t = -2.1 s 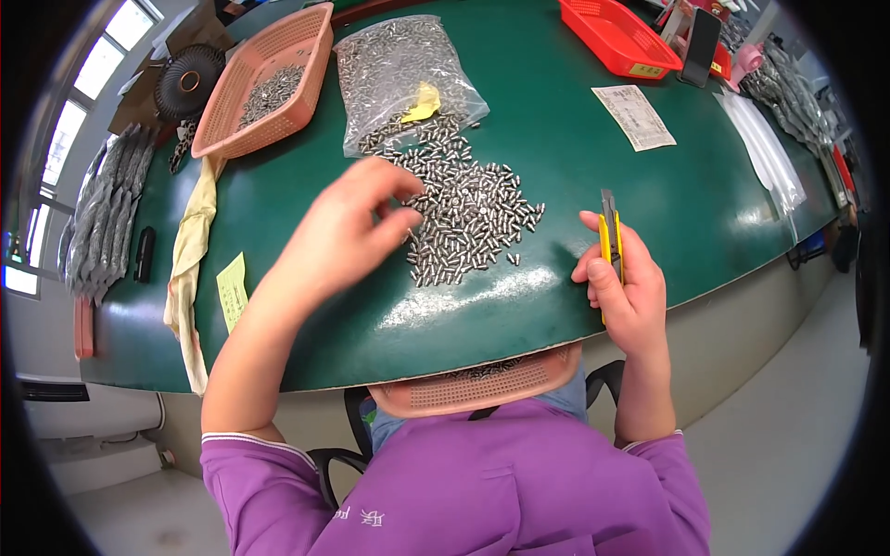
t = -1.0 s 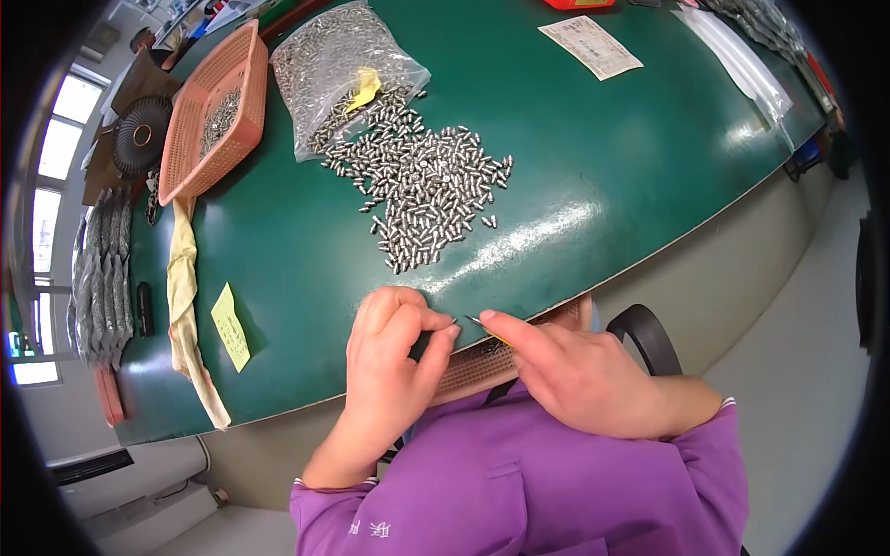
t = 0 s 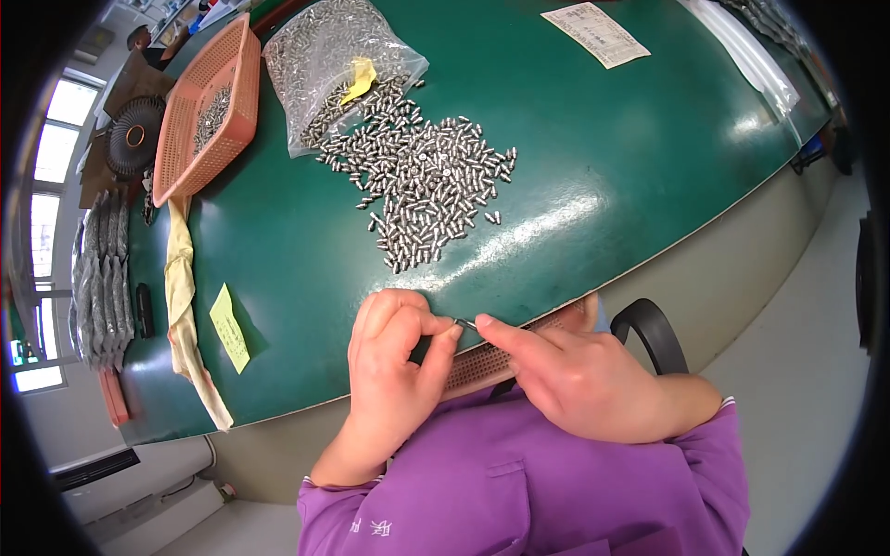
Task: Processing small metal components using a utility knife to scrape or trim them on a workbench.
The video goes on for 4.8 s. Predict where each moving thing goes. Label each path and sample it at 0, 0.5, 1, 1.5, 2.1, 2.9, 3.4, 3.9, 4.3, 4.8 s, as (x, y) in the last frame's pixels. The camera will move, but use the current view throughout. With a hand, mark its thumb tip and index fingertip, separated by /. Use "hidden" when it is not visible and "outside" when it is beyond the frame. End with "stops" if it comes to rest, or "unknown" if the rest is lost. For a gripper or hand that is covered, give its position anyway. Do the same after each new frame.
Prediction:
yellow utility knife: (471, 324) (476, 322) (497, 325) (464, 322) (463, 324) (463, 318) (459, 318) (459, 319) (472, 318) (473, 307)
small silver metal piece: (458, 321) (473, 359) hidden hidden hidden hidden hidden hidden hidden hidden
small silver metal piece: hidden hidden (409, 279) (451, 321) (453, 323) (446, 314) (446, 315) (446, 315) hidden hidden
left hand: (449, 331)/(438, 330) (456, 358)/(449, 341) (401, 290)/(392, 287) (441, 330)/(431, 332) (444, 331)/(431, 335) (437, 324)/(427, 324) (438, 323)/(426, 328) (438, 324)/(425, 328) (431, 311)/(416, 298) (434, 316)/(425, 315)
right hand: (521, 369)/(487, 315) (529, 365)/(489, 316) (535, 354)/(491, 303) (524, 368)/(480, 318) (527, 370)/(479, 320) (517, 367)/(478, 316) (516, 371)/(476, 315) (517, 374)/(476, 314) (525, 366)/(489, 312) (532, 354)/(489, 306)

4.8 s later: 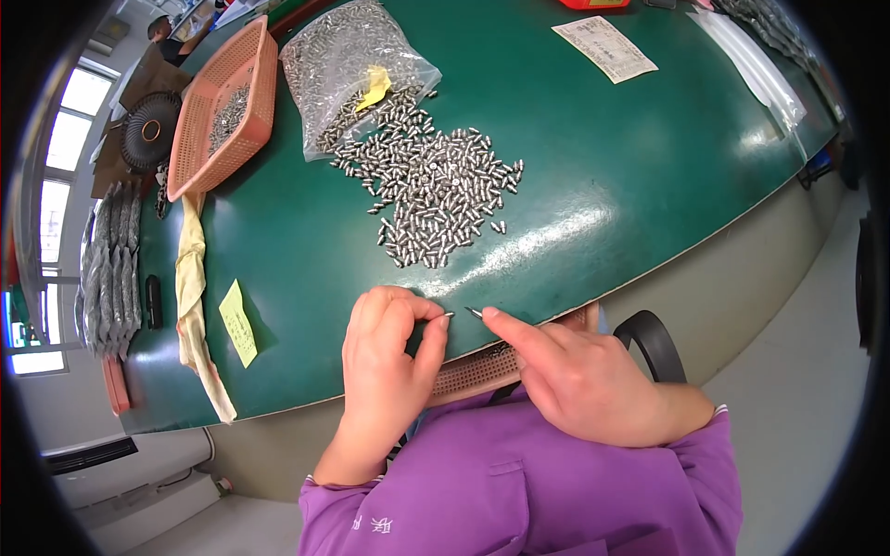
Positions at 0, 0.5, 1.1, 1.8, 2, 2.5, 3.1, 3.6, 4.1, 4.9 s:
yellow utility knife: (477, 313) (475, 317) (473, 319) (472, 319) (469, 318) (494, 336) (469, 326) (468, 325) (481, 321) (481, 316)
small silver metal piece: hidden hidden hidden hidden hidden (402, 264) (456, 323) (457, 328) hidden hidden
small silver metal piece: hidden hidden hidden hidden hidden hidden hidden hidden (421, 270) (449, 312)
left hand: (439, 320)/(431, 319) (438, 320)/(443, 312) (450, 323)/(441, 323) (448, 325)/(440, 321) (447, 327)/(440, 322) (399, 274)/(386, 268) (446, 331)/(438, 330) (449, 335)/(437, 334) (412, 281)/(401, 272) (437, 319)/(436, 311)
right hand: (533, 361)/(492, 312) (522, 367)/(491, 316) (527, 372)/(490, 319) (532, 373)/(488, 323) (526, 371)/(488, 316) (532, 358)/(490, 315) (521, 374)/(486, 324) (525, 376)/(487, 322) (535, 359)/(494, 317) (536, 357)/(495, 313)

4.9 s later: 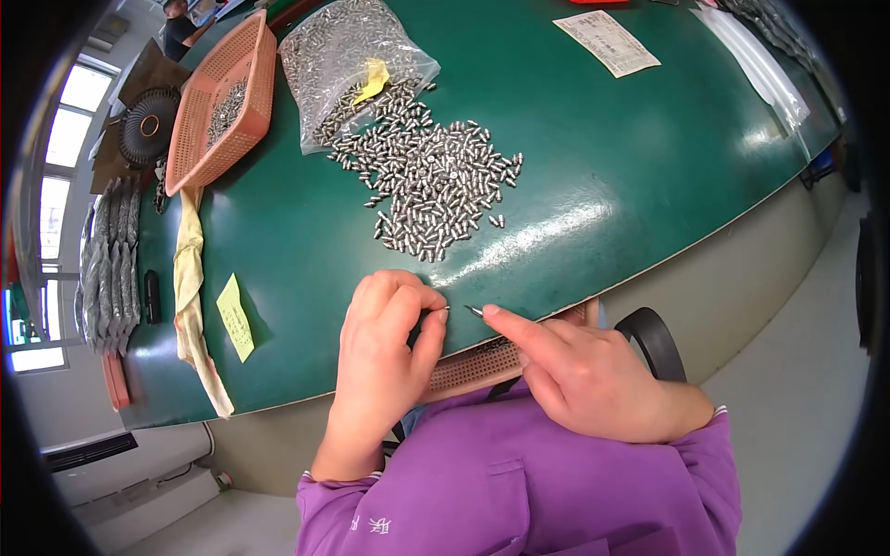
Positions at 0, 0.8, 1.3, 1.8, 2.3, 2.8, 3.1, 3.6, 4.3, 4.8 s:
yellow utility knife: (478, 311) (474, 316) (468, 318) (530, 300) (491, 281) (487, 272) (521, 259) (544, 302) (523, 328) (471, 322)
small silver metal piece: (446, 307) (456, 312) (457, 316) (459, 330) (463, 315) (451, 301) (484, 293) hidden hidden hidden
left hand: (434, 314)/(433, 306) (443, 322)/(438, 316) (448, 326)/(438, 322) (451, 335)/(444, 326) (461, 319)/(445, 314) (432, 295)/(443, 297) (422, 305)/(421, 306) (378, 255)/(372, 234) (435, 322)/(435, 310) (441, 327)/(439, 315)
right hand: (535, 354)/(492, 308) (533, 364)/(489, 317) (526, 375)/(486, 318) (511, 337)/(499, 255) (473, 316)/(461, 232) (465, 307)/(452, 222) (486, 302)/(479, 215) (530, 333)/(508, 264) (540, 359)/(515, 298) (527, 374)/(491, 320)

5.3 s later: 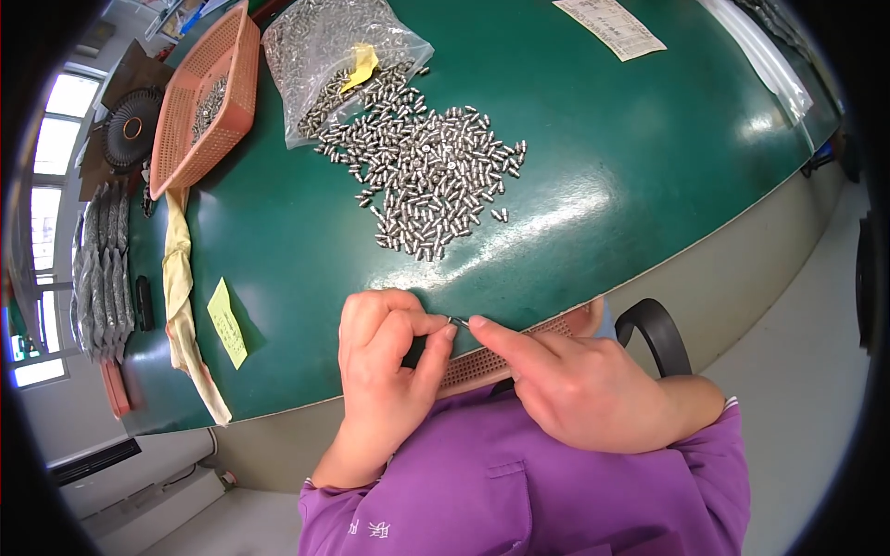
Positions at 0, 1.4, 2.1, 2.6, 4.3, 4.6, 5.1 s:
yellow utility knife: (464, 322) (496, 323) (469, 319) (475, 320) (467, 313) (464, 314) (478, 315)
small silver metal piece: hidden (422, 257) (455, 317) (475, 356) hidden hidden hidden
left hand: (443, 331)/(435, 329) (411, 270)/(405, 264) (441, 330)/(437, 326) (448, 343)/(445, 329) (442, 320)/(435, 323) (442, 320)/(434, 323) (451, 338)/(440, 330)
right hand: (520, 378)/(488, 319) (546, 355)/(499, 308) (522, 376)/(489, 319) (529, 370)/(493, 313) (537, 367)/(489, 317) (532, 367)/(481, 316) (537, 371)/(498, 304)

